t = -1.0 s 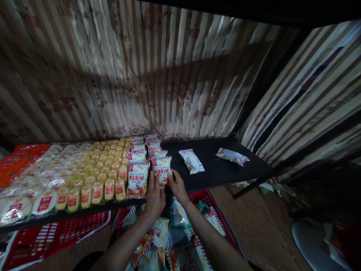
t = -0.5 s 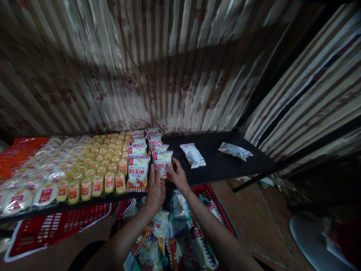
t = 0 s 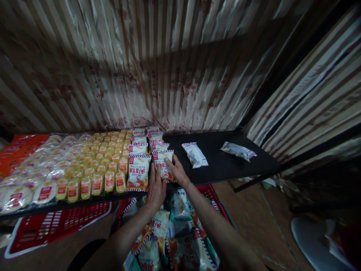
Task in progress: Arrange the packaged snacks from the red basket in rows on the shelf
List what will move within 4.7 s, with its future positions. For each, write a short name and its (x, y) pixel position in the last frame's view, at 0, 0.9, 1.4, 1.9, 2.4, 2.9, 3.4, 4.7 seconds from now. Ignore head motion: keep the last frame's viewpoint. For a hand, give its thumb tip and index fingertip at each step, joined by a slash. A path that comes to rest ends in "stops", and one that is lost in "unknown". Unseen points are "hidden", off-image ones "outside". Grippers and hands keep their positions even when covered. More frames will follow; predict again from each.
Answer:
white shrimp snack packet with striped edges: (183, 253) (183, 253) (183, 253) (183, 253) (183, 253) (183, 253) (183, 253) (181, 262)
right hand: (167, 158)/(166, 153) (164, 160)/(165, 156) (162, 161)/(166, 155) (162, 163)/(169, 154) (165, 165)/(170, 156) (171, 174)/(175, 164) (179, 200)/(176, 191) (193, 251)/(186, 241)

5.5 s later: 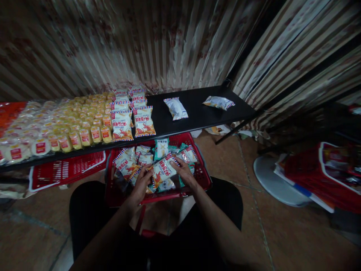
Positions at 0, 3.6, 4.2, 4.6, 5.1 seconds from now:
white shrimp snack packet with striped edges: (163, 170) (159, 166) (163, 168) (163, 169) (168, 164)
left hand: (153, 170)/(151, 166) (157, 172)/(154, 170) (159, 169)/(158, 168) (162, 170)/(158, 168) (164, 170)/(163, 165)
right hand: (171, 162)/(170, 159) (168, 169)/(164, 165) (170, 166)/(169, 160) (171, 167)/(169, 161) (174, 166)/(171, 162)

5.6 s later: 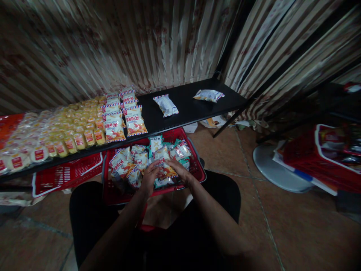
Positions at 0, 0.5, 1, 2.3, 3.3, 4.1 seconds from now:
white shrimp snack packet with striped edges: (164, 167) (164, 162) (161, 164) (150, 146) (139, 138) (130, 132)
left hand: (161, 168)/(160, 162) (156, 167)/(155, 164) (157, 167)/(156, 165) (143, 152)/(144, 149) (134, 145)/(135, 143) (124, 141)/(122, 135)
right hand: (165, 161)/(162, 161) (167, 158)/(163, 159) (164, 162)/(160, 161) (152, 153)/(151, 149) (141, 143)/(140, 140) (133, 138)/(136, 134)

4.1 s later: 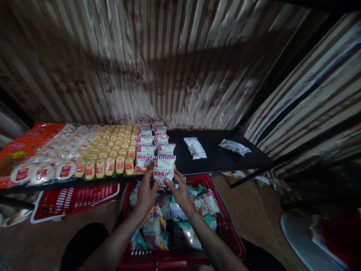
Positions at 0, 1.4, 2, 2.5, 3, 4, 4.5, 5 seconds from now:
white shrimp snack packet with striped edges: (164, 172) (154, 166) (150, 166) (150, 166) (152, 165) (152, 161) (155, 164) (154, 163)
left hand: (157, 180)/(154, 171) (148, 175)/(144, 166) (146, 173)/(142, 165) (146, 172)/(142, 165) (147, 171)/(143, 165) (146, 166)/(142, 160) (149, 169)/(146, 162) (149, 168)/(145, 162)
right hand: (167, 179)/(168, 174) (159, 173)/(160, 169) (164, 163)/(162, 158) (157, 148)/(152, 145) (153, 145)/(149, 143) (159, 137)/(156, 136) (176, 149)/(174, 145) (174, 155)/(175, 149)

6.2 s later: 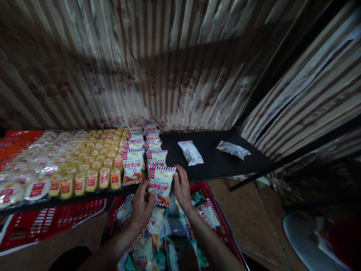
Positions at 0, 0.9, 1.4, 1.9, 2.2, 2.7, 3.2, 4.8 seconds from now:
white shrimp snack packet with striped edges: (160, 185) (165, 201) (182, 171) (183, 151) (184, 149) (175, 139) (175, 133) (168, 129)
left hand: (152, 191)/(151, 181) (157, 210)/(154, 200) (178, 177)/(173, 172) (181, 159)/(174, 150) (180, 155)/(174, 148) (178, 144)/(166, 140) (176, 139)/(168, 135) (157, 128)/(156, 125)
right hand: (177, 173)/(174, 166) (185, 163)/(179, 159) (198, 168)/(186, 166) (190, 153)/(186, 149) (189, 151)/(184, 150) (180, 142)/(179, 139) (179, 136)/(180, 133) (164, 129)/(160, 127)

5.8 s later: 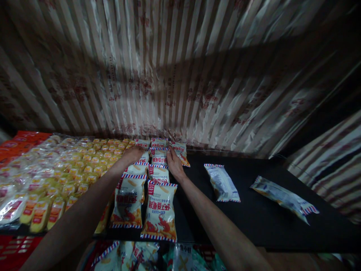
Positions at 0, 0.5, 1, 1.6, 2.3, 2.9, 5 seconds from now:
white shrimp snack packet with striped edges: (179, 154) (179, 154) (179, 154) (179, 154) (177, 152) (177, 151) (192, 185)
left hand: (142, 149)/(142, 153) (176, 209)/(177, 186) (171, 214)/(170, 190) (172, 215)/(171, 190) (187, 185)/(182, 170) (176, 165)/(172, 155) unknown
right hand: (168, 151)/(167, 146) (177, 160)/(172, 154) (171, 162)/(166, 156) (180, 162)/(176, 155) (178, 155)/(180, 150) (178, 157)/(179, 150) outside

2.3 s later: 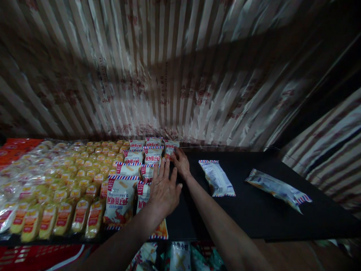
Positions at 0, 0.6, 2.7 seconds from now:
white shrimp snack packet with striped edges: (171, 150) (171, 149) (180, 183)
left hand: (181, 183)/(176, 168) (170, 163)/(167, 154) unknown
right hand: (173, 154)/(174, 147) (173, 155)/(174, 148) outside

